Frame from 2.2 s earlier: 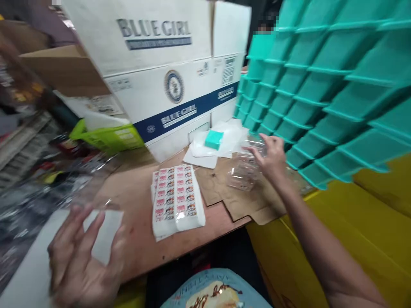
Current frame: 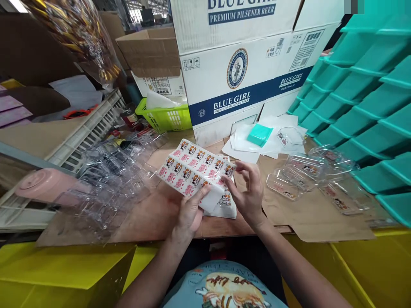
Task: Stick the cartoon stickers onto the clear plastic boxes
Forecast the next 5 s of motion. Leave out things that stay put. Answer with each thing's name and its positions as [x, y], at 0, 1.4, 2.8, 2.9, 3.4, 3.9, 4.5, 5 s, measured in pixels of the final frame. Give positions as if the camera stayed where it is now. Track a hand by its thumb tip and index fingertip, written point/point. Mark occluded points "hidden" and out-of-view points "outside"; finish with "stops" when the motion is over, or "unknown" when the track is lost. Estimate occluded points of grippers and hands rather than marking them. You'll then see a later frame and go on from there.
cartoon sticker sheet: [195, 174] [210, 169] stops
clear plastic box: hidden hidden hidden hidden hidden hidden [190, 169] [202, 176]
cartoon sticker: hidden [217, 176] [233, 181] [233, 181] [229, 182] [235, 174] [222, 142] [242, 139]
left hand: [211, 185]/[203, 174] [201, 170]/[225, 174] [200, 186]/[202, 202] [201, 185]/[201, 201] [208, 192]/[200, 204] [180, 186]/[186, 181] [190, 160]/[194, 160] [195, 177]/[204, 179]
right hand: [225, 178]/[231, 166] [245, 170]/[237, 163] [245, 183]/[246, 181] [244, 184]/[245, 181] [241, 185]/[241, 184] [237, 193]/[245, 177] [202, 191]/[227, 151] [215, 187]/[240, 150]

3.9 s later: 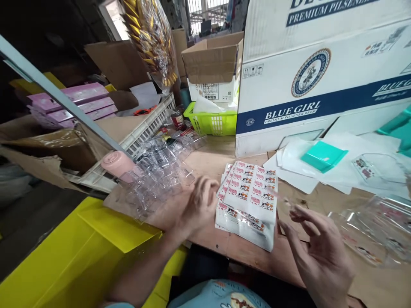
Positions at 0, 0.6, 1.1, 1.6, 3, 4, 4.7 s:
clear plastic box: hidden [228, 180] [239, 192] [243, 206] [249, 207] [246, 202] [276, 208]
cartoon sticker: [283, 201] [274, 161] [302, 162] [271, 210] [255, 206] [254, 206] [286, 212]
left hand: [214, 195]/[221, 191] [230, 172]/[233, 171] [231, 191]/[241, 196] [255, 208]/[252, 195] [254, 211]/[254, 203] [250, 203]/[251, 204] [269, 212]/[275, 210]
right hand: [282, 226]/[298, 209] [239, 210]/[277, 171] [254, 210]/[294, 174] [337, 304]/[287, 213] [292, 259]/[269, 214] [264, 245]/[267, 212] [291, 225]/[302, 191]

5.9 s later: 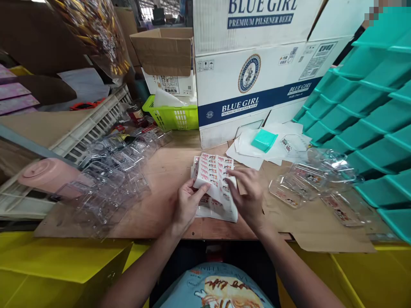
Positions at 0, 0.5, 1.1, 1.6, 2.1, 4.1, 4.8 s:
cartoon sticker sheet: [214, 177] [217, 173] [218, 172] [221, 172] [223, 172] [219, 173] [219, 173]
cartoon sticker: hidden hidden hidden hidden hidden [173, 148] [191, 163]
left hand: [209, 184]/[208, 180] [207, 186]/[210, 192] [211, 187]/[214, 190] [213, 186]/[214, 184] [214, 186]/[214, 184] unknown
right hand: [227, 182]/[226, 173] [212, 184]/[209, 185] [212, 184]/[207, 185] [212, 182]/[209, 183] [215, 182]/[212, 185] [158, 193]/[174, 157] [183, 207]/[193, 173]

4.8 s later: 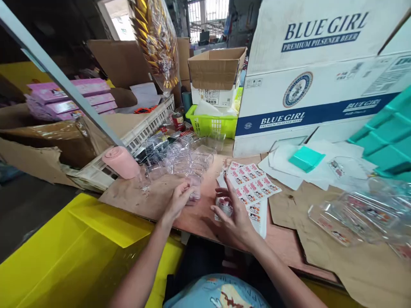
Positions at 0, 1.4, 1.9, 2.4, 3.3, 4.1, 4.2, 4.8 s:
cartoon sticker sheet: [249, 183] [249, 183] [249, 183] [249, 183] [249, 183] [234, 169] [241, 173] [256, 192]
clear plastic box: [192, 188] [243, 202] [241, 202] [238, 203] [255, 205] [378, 205] stops
cartoon sticker: [226, 167] [249, 202] [248, 201] [247, 201] [273, 205] hidden hidden hidden
left hand: [198, 187]/[197, 185] [252, 207]/[254, 201] [250, 206]/[252, 200] [246, 202]/[251, 200] [271, 210]/[271, 205] [238, 184]/[242, 182] [243, 191]/[246, 182] [249, 196]/[248, 192]
right hand: [214, 205]/[227, 177] [273, 236]/[259, 209] [267, 232]/[257, 208] [263, 230]/[255, 208] [277, 218]/[295, 191] [249, 161]/[257, 157] [250, 162]/[260, 154] [255, 195]/[253, 189]

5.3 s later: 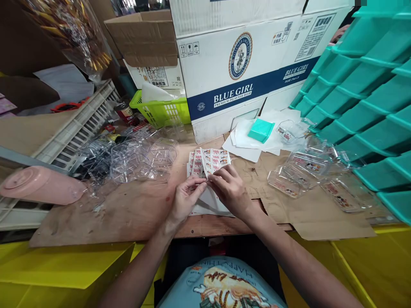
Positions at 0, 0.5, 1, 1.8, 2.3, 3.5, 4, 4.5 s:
cartoon sticker sheet: [215, 175] [214, 179] [192, 166] stops
clear plastic box: hidden hidden hidden [155, 177] [202, 193] [200, 188] [201, 185] [202, 185]
cartoon sticker: hidden [219, 166] [217, 168] [209, 142] [216, 140] [207, 187] stops
left hand: [207, 186]/[208, 182] [200, 182]/[201, 177] [214, 188]/[217, 168] [167, 173]/[171, 180] [196, 183]/[203, 185] [211, 191]/[210, 179] [210, 192]/[208, 180] [209, 193]/[207, 182]
right hand: [210, 183]/[206, 181] [225, 163]/[223, 171] [222, 175]/[222, 163] [196, 195]/[209, 154] [201, 191]/[217, 151] [228, 227]/[218, 191] [227, 224]/[216, 189] [225, 220]/[215, 189]

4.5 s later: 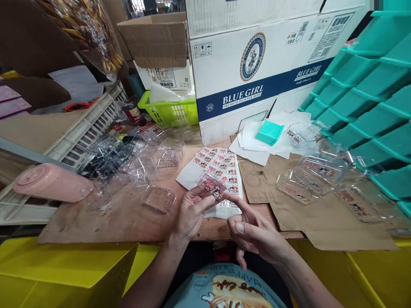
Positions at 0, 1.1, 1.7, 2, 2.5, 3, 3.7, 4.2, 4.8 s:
cartoon sticker sheet: [204, 169] [204, 169] [204, 169] [204, 169] [200, 170] [239, 182] [225, 191] [216, 192] [220, 188]
clear plastic box: [211, 187] [209, 187] [212, 186] [220, 189] [345, 149] [339, 149] stops
cartoon sticker: [214, 190] [213, 185] [215, 184] [224, 188] [346, 149] hidden hidden hidden hidden
left hand: [218, 197]/[216, 185] [209, 187]/[213, 186] [212, 185]/[213, 184] [216, 186]/[217, 183] [215, 178]/[205, 157] [241, 195]/[235, 170] [216, 187]/[216, 180] [215, 191]/[213, 183] [212, 183]/[213, 181]
right hand: [236, 226]/[224, 192] [222, 218]/[223, 190] [227, 216]/[228, 187] [240, 200]/[237, 177] [329, 152]/[349, 132] [241, 161]/[242, 148] [219, 183]/[212, 178] [223, 165]/[222, 146] [212, 181]/[209, 183]

